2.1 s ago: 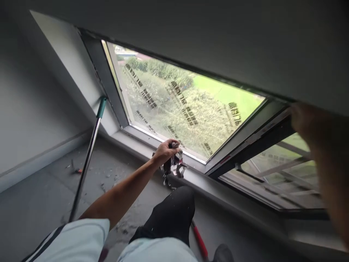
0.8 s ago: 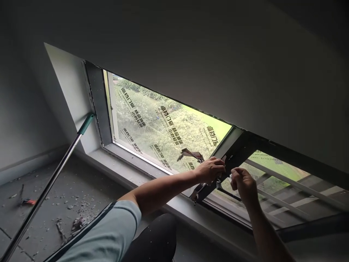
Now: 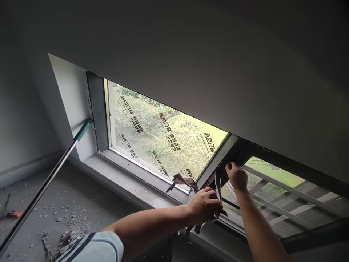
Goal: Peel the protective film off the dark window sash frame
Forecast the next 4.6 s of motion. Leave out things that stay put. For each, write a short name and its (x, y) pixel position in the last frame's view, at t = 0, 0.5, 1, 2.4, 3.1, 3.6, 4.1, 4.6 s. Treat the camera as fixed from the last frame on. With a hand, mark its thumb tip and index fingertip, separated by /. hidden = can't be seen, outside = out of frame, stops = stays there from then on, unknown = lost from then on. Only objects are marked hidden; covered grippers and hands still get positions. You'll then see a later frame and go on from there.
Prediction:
crumpled bundle of protective film: (195, 205) (178, 220) (171, 226) (169, 226) (168, 227) (170, 226) (169, 224) (169, 228)
dark protective film strip: (219, 186) (205, 195) (200, 199) (195, 199) stops
left hand: (215, 211)/(222, 210) (189, 221)/(200, 220) (183, 222)/(191, 224) (176, 214)/(185, 213) (176, 215)/(183, 215) (175, 218)/(184, 217) (176, 218)/(184, 217) (174, 221)/(184, 219)
right hand: (229, 164)/(230, 167) (228, 165)/(230, 164) (230, 165)/(231, 165) (220, 168)/(222, 170) (226, 163)/(227, 165) (223, 163)/(223, 167) (221, 167)/(221, 170) (222, 164)/(224, 168)

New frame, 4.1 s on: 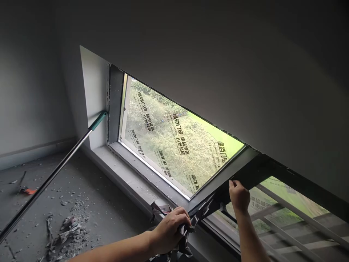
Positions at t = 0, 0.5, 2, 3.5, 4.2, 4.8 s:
left hand: (182, 230)/(191, 232) (179, 234)/(191, 234) (187, 237)/(195, 239) (183, 237)/(193, 238) stops

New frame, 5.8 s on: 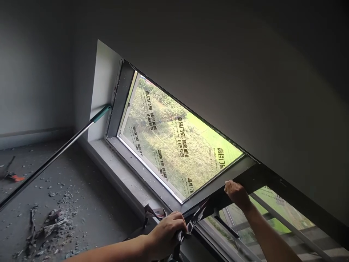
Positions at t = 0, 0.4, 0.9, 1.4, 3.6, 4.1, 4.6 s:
crumpled bundle of protective film: (166, 237) (166, 238) (164, 235) (171, 236) outside outside outside
dark protective film strip: (197, 215) (197, 217) (195, 218) (191, 217) hidden hidden hidden
left hand: (176, 235)/(187, 238) (178, 236)/(187, 240) (174, 238)/(185, 238) (182, 226)/(187, 230) outside/(191, 261) unknown
right hand: (229, 184)/(229, 188) (229, 188)/(228, 185) (228, 184)/(228, 187) (199, 217)/(193, 213) outside unknown

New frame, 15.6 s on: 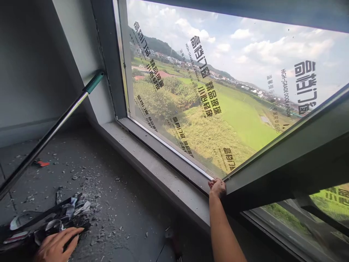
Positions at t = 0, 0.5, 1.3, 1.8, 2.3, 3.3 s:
crumpled bundle of protective film: hidden (51, 223) (58, 227) stops
right hand: (215, 178)/(216, 178) (213, 177)/(213, 176) (213, 176)/(215, 177) (213, 177)/(212, 178) (210, 177)/(210, 180) (208, 180)/(208, 184)

